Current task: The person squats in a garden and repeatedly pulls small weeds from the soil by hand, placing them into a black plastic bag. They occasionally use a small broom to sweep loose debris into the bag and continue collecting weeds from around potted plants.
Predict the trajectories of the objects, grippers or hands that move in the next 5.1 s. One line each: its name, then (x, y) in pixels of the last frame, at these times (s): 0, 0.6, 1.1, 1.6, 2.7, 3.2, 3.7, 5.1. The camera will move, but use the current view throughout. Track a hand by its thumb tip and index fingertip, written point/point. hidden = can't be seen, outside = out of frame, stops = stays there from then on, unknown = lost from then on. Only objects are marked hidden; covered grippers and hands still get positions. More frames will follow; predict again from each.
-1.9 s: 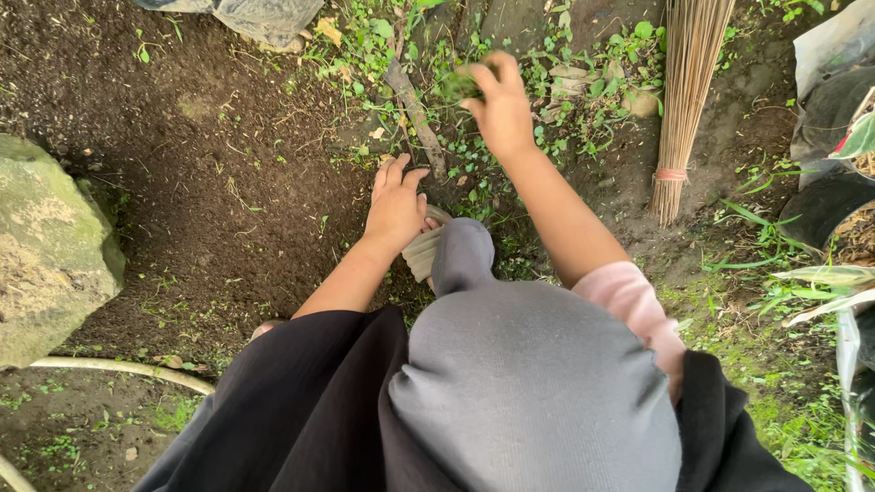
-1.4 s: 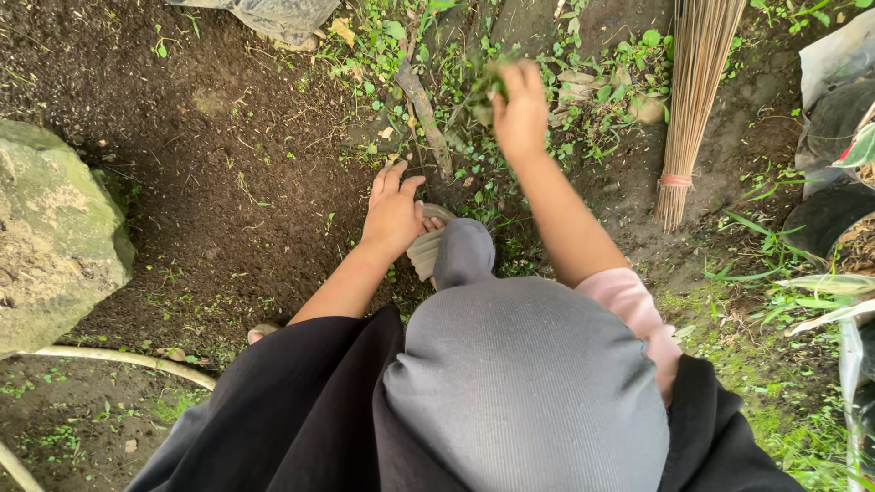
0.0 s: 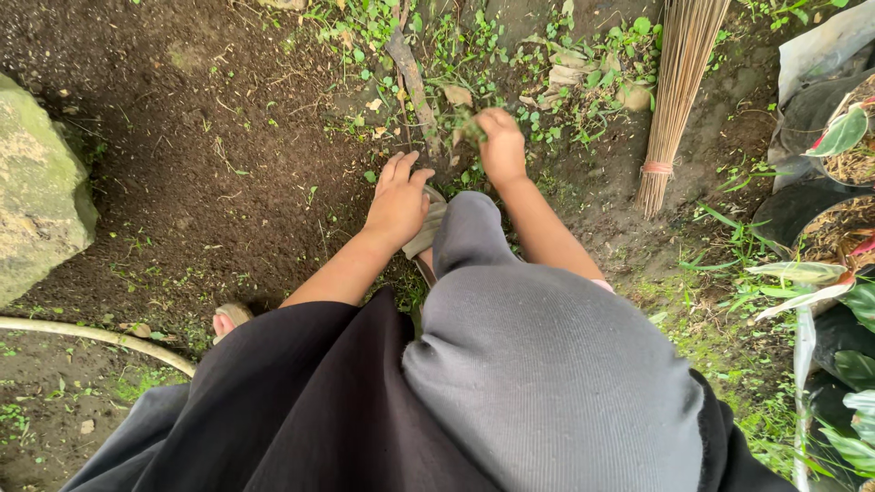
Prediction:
thick wooden stick: (413, 89) (413, 89) (413, 89) (413, 89) (477, 95) (471, 412) (491, 372) outside
handful of leafy green weeds: (468, 128) (508, 58) (501, 25) (457, 77) (477, 110) (514, 152) (625, 47) outside
left hand: (423, 201)/(429, 173) (423, 196)/(431, 171) (424, 197)/(431, 170) (424, 197)/(432, 170) (411, 205)/(409, 179) (412, 248)/(415, 196) (241, 348)/(135, 254) outside
right hand: (482, 128)/(476, 117) (510, 75)/(498, 58) (511, 28)/(508, 12) (464, 83)/(453, 69) (463, 119)/(472, 108) (493, 187)/(489, 152) outside/(587, 6) outside

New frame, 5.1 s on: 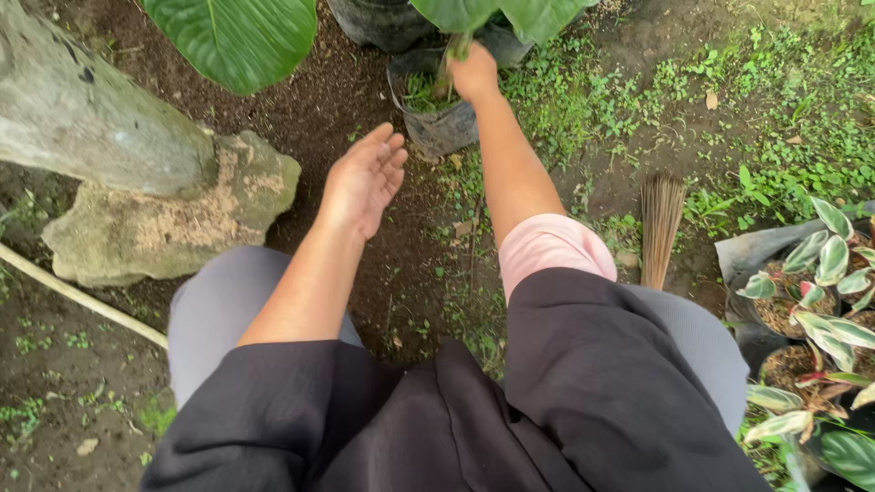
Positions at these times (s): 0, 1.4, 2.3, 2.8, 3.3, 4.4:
black plastic bag: (435, 105) (414, 163) (391, 203) stops
left hand: (384, 145)/(390, 125) (308, 110)/(316, 100) unknown
right hand: (451, 62)/(456, 56) (434, 202)/(435, 191) (480, 229)/(490, 217) (520, 264)/(531, 245) (474, 354)/(461, 334) (527, 226)/(531, 227)

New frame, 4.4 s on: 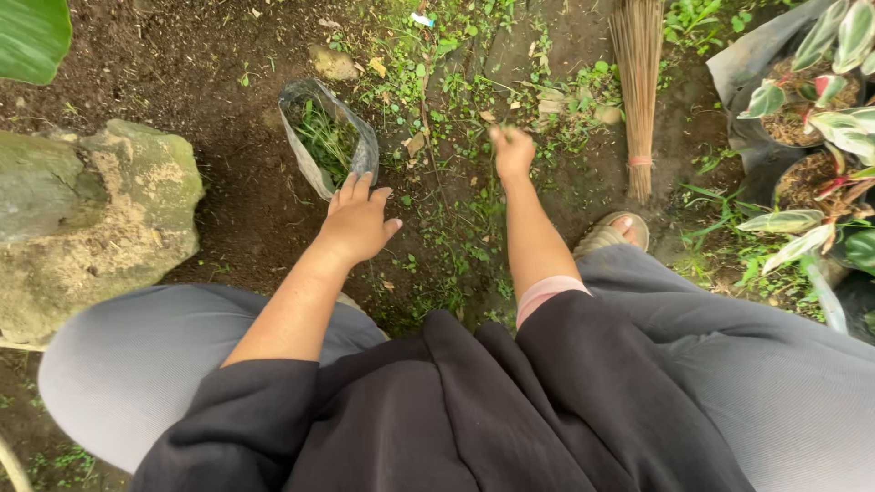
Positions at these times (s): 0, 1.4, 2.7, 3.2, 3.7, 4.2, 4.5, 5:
black plastic bag: (328, 137) (328, 137) (328, 137) (328, 137) (328, 137) (315, 175) (311, 181) (326, 178)
small bunch of green weeds: hidden (416, 131) hidden (394, 82) (381, 113) (386, 123) (395, 121) (403, 115)
left hand: (396, 224)/(384, 188) (380, 219)/(371, 175) (355, 152)/(341, 107) (352, 151)/(330, 106) (346, 144)/(323, 100) (360, 214)/(344, 213) (362, 188)/(356, 184) (380, 167)/(389, 162)
right hand: (488, 128)/(493, 128) (411, 139)/(414, 121) (381, 112)/(386, 83) (385, 80)/(386, 75) (376, 114)/(372, 108) (391, 116)/(388, 111) (401, 126)/(398, 109) (403, 118)/(402, 104)

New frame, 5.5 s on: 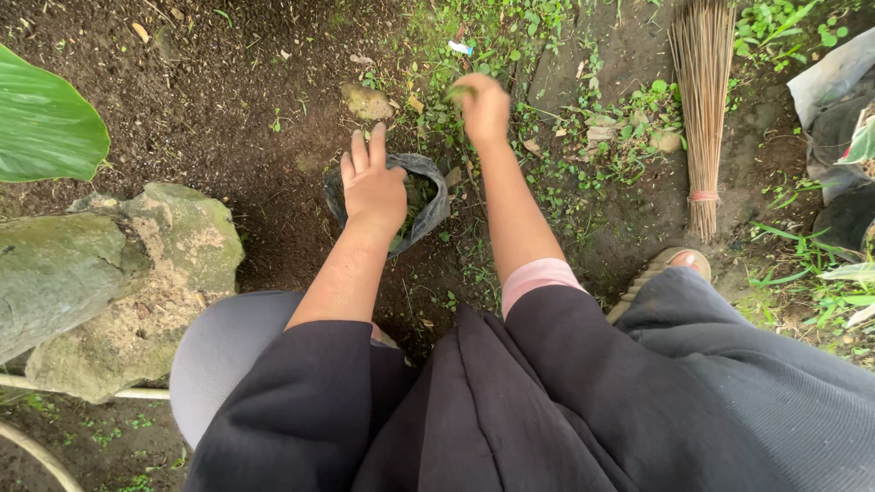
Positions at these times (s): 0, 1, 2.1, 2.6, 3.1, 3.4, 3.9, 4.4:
black plastic bag: (399, 202) (410, 161) (376, 181) (387, 200) (371, 168) stops
small bunch of green weeds: (459, 93) (465, 119) (362, 182) hidden hidden hidden hidden hidden
left hand: (390, 196)/(394, 189) (372, 172)/(398, 150) (353, 203)/(335, 150) (360, 229)/(385, 186) (385, 228)/(353, 176) (409, 241)/(389, 181) (389, 246)/(373, 191) (440, 218)/(435, 163)
right hand: (455, 99)/(450, 90) (468, 118)/(467, 110) (386, 212)/(379, 201) (502, 182)/(499, 175) (522, 180)/(514, 162) (523, 222)/(529, 191) (551, 145)/(553, 140) (559, 136)/(580, 102)

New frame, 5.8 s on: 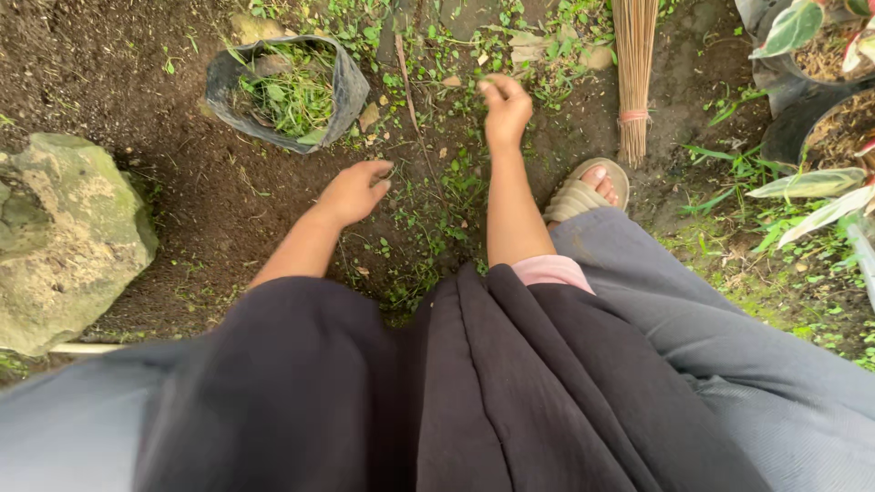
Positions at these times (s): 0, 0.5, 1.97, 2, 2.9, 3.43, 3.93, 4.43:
left hand: (387, 186)/(388, 162) (428, 162)/(422, 142) (428, 118)/(428, 113) (427, 118)/(426, 113) (349, 193)/(338, 182) (344, 227)/(333, 218) (297, 177)/(299, 184) (323, 144)/(319, 109)
right hand: (480, 88)/(482, 81) (464, 91)/(466, 83) (455, 92)/(453, 80) (455, 92)/(454, 80) (379, 138)/(373, 130) (349, 169)/(346, 161) (272, 125)/(253, 117) (503, 68)/(528, 43)

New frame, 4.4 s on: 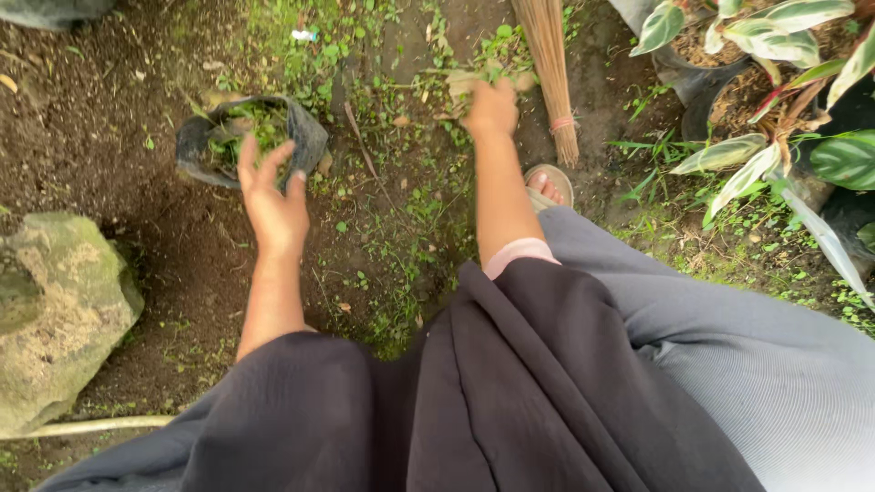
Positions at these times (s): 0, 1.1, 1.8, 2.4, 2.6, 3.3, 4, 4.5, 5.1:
pinch of weeds and dry leaves: hidden hidden hidden hidden hidden (435, 65) (333, 101) (221, 172) hidden
left hand: (301, 179)/(295, 149) (381, 178)/(382, 161) (394, 182)/(395, 166) (386, 181)/(387, 164) (383, 184)/(384, 168) (387, 191)/(366, 143) (395, 209)/(353, 151) (387, 202)/(377, 165) (261, 318)/(256, 302)
right hand: (457, 103)/(476, 81) (470, 69)/(473, 50) (421, 101)/(420, 81) (412, 82)/(408, 77) (440, 65)/(448, 49) (442, 57)/(438, 49) (330, 107)/(324, 98) (225, 190)/(214, 187) (530, 139)/(518, 115)

